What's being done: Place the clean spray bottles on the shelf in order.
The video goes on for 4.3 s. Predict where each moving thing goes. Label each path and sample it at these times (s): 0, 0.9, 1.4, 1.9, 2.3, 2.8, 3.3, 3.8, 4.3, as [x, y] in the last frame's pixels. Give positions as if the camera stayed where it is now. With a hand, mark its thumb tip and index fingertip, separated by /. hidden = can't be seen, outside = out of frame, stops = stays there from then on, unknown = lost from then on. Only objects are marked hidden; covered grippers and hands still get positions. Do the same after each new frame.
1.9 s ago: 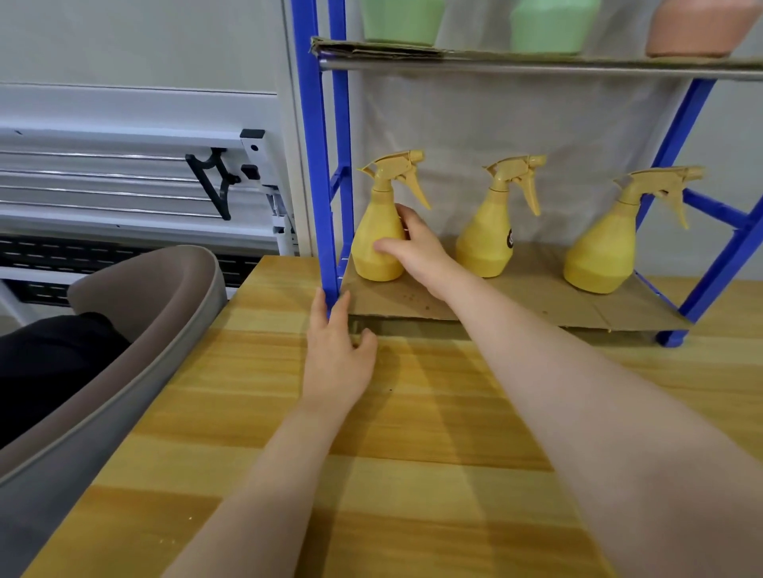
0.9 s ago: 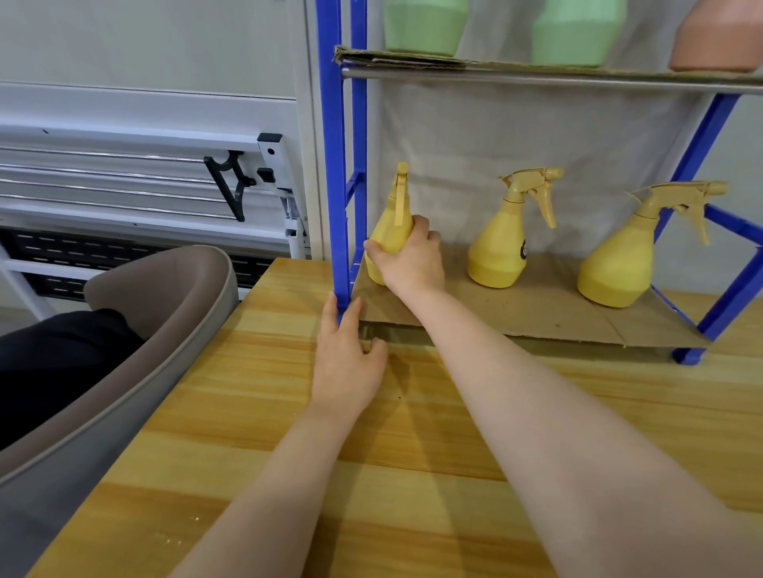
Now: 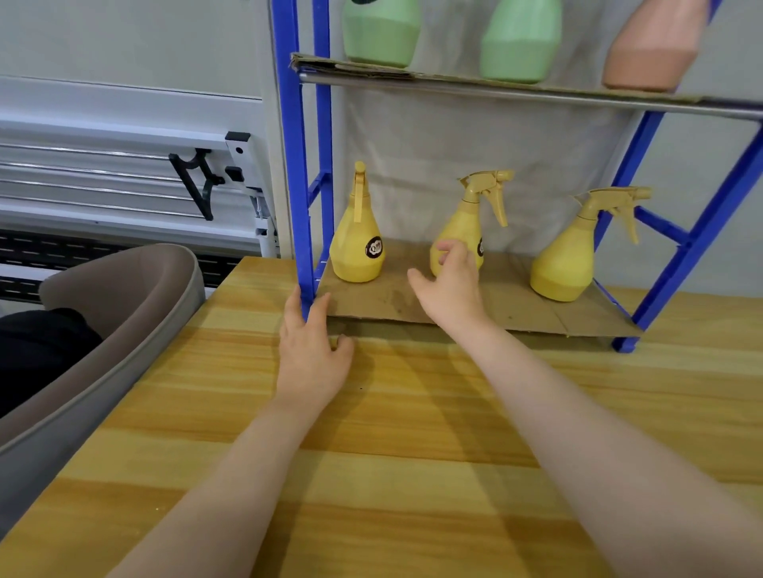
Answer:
yellow spray bottle: [461, 232] [457, 238] [479, 242] stops
left hand: [345, 338]/[327, 293] [349, 342]/[342, 298] [348, 341]/[341, 296] [348, 342]/[343, 297] [348, 342]/[343, 297] [348, 342]/[343, 298] [349, 344]/[345, 300] [353, 348]/[354, 300] [354, 346]/[355, 301]
right hand: [412, 266]/[440, 243] [440, 256]/[471, 221] [456, 260]/[497, 238] [454, 266]/[487, 240] [451, 264]/[489, 238] [450, 264]/[490, 238] [476, 268]/[516, 241] [575, 269]/[611, 250] [544, 264]/[585, 251]

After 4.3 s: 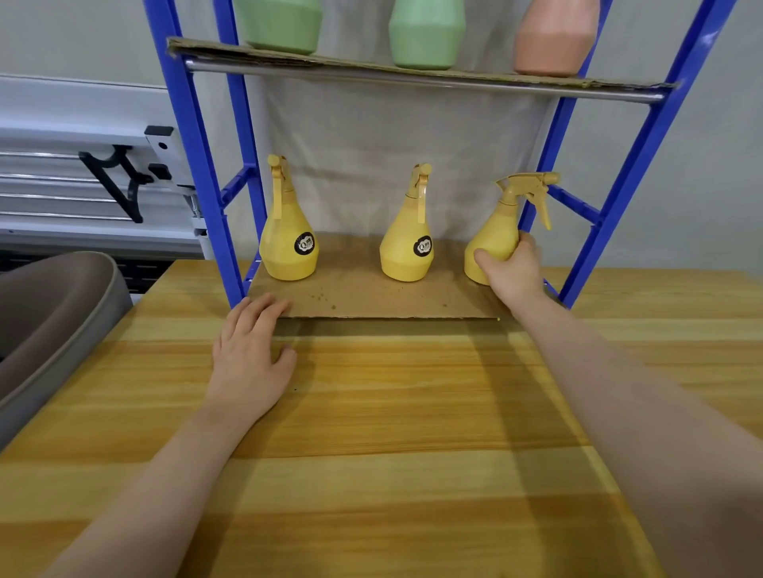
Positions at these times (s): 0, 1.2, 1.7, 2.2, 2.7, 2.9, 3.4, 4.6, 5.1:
yellow spray bottle: [496, 237] [504, 234] [508, 234] [509, 232] [552, 150] stops
green spray bottle with round label: [280, 24] [280, 24] [280, 24] [280, 24] [280, 24] [280, 24] [280, 24] [280, 24] outside
left hand: [287, 347]/[285, 300] [286, 347]/[284, 299] [286, 347]/[284, 300] [285, 345]/[284, 299] [284, 348]/[284, 302] [278, 346]/[271, 302] [265, 327]/[245, 282] [202, 20]/[196, 10] [202, 25]/[207, 28]
right hand: [475, 250]/[514, 235] [478, 260]/[525, 236] [480, 262]/[529, 237] [477, 265]/[531, 238] [471, 282]/[516, 252] [457, 254]/[491, 218] [420, 114]/[431, 86] outside outside

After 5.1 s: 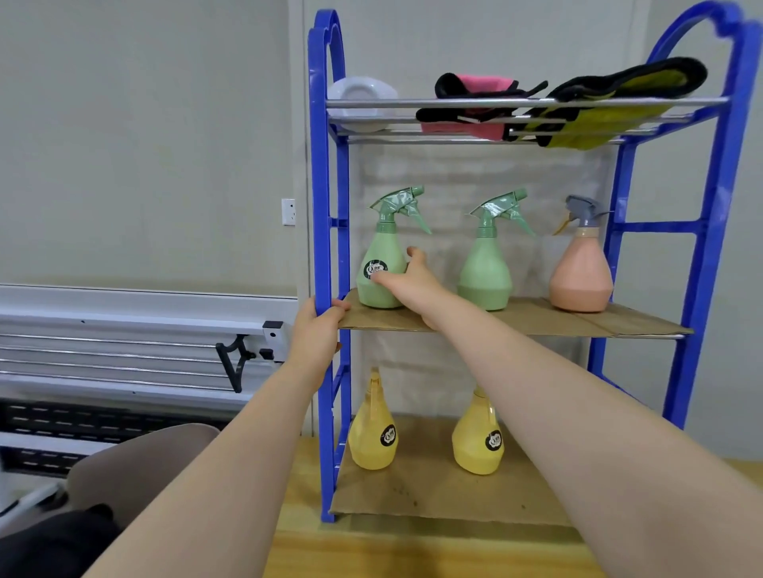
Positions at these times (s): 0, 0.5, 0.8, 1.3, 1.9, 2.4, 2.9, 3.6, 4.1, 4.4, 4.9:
right hand: [374, 272]/[410, 247] [363, 269]/[401, 261] [359, 270]/[404, 259] [359, 265]/[389, 253] [354, 265]/[385, 253] [356, 265]/[383, 251] [353, 266]/[383, 252] [473, 268]/[469, 264] [472, 278]/[495, 265] [465, 279]/[482, 270] [455, 272]/[505, 267]

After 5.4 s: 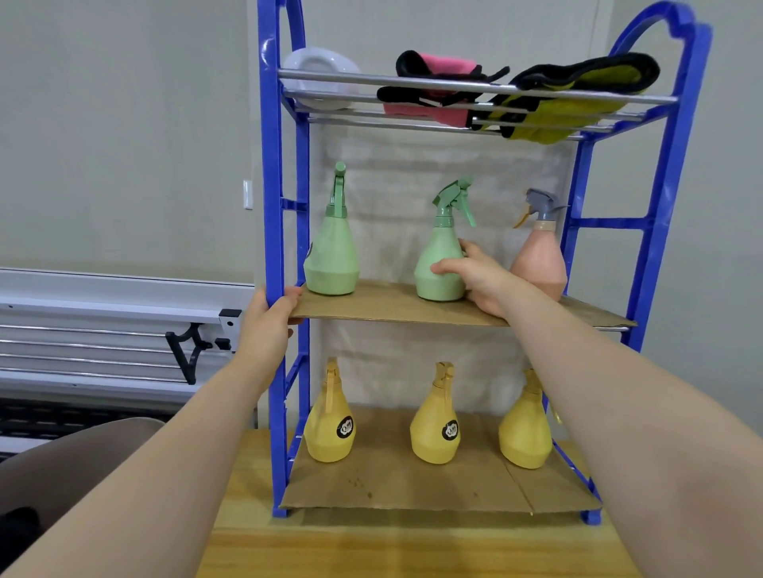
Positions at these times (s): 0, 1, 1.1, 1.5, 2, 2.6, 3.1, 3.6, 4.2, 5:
left hand: [293, 287]/[297, 284] [292, 289]/[297, 287] [292, 289]/[297, 287] [293, 289]/[296, 286] [293, 283]/[293, 285] [314, 297]/[264, 276] [372, 337]/[381, 310] stops
right hand: [430, 270]/[445, 244] [424, 265]/[447, 242] [422, 265]/[446, 248] [444, 271]/[473, 251] [530, 258]/[560, 238] [517, 264]/[558, 250] [528, 266]/[554, 248] [511, 269]/[553, 253] [511, 260]/[561, 244] [518, 270]/[569, 243]

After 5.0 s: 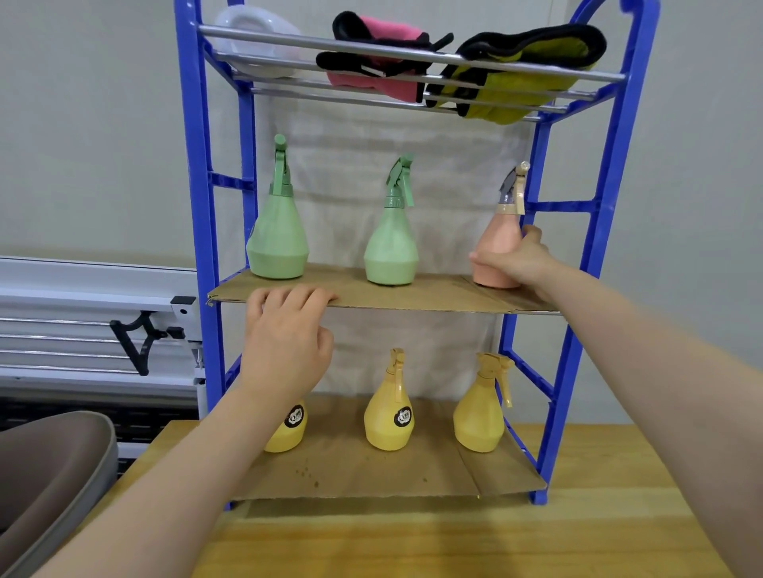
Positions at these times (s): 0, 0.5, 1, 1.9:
right hand: [471, 254]/[524, 228] [490, 263]/[520, 242] [491, 265]/[518, 244] [494, 268]/[527, 248]

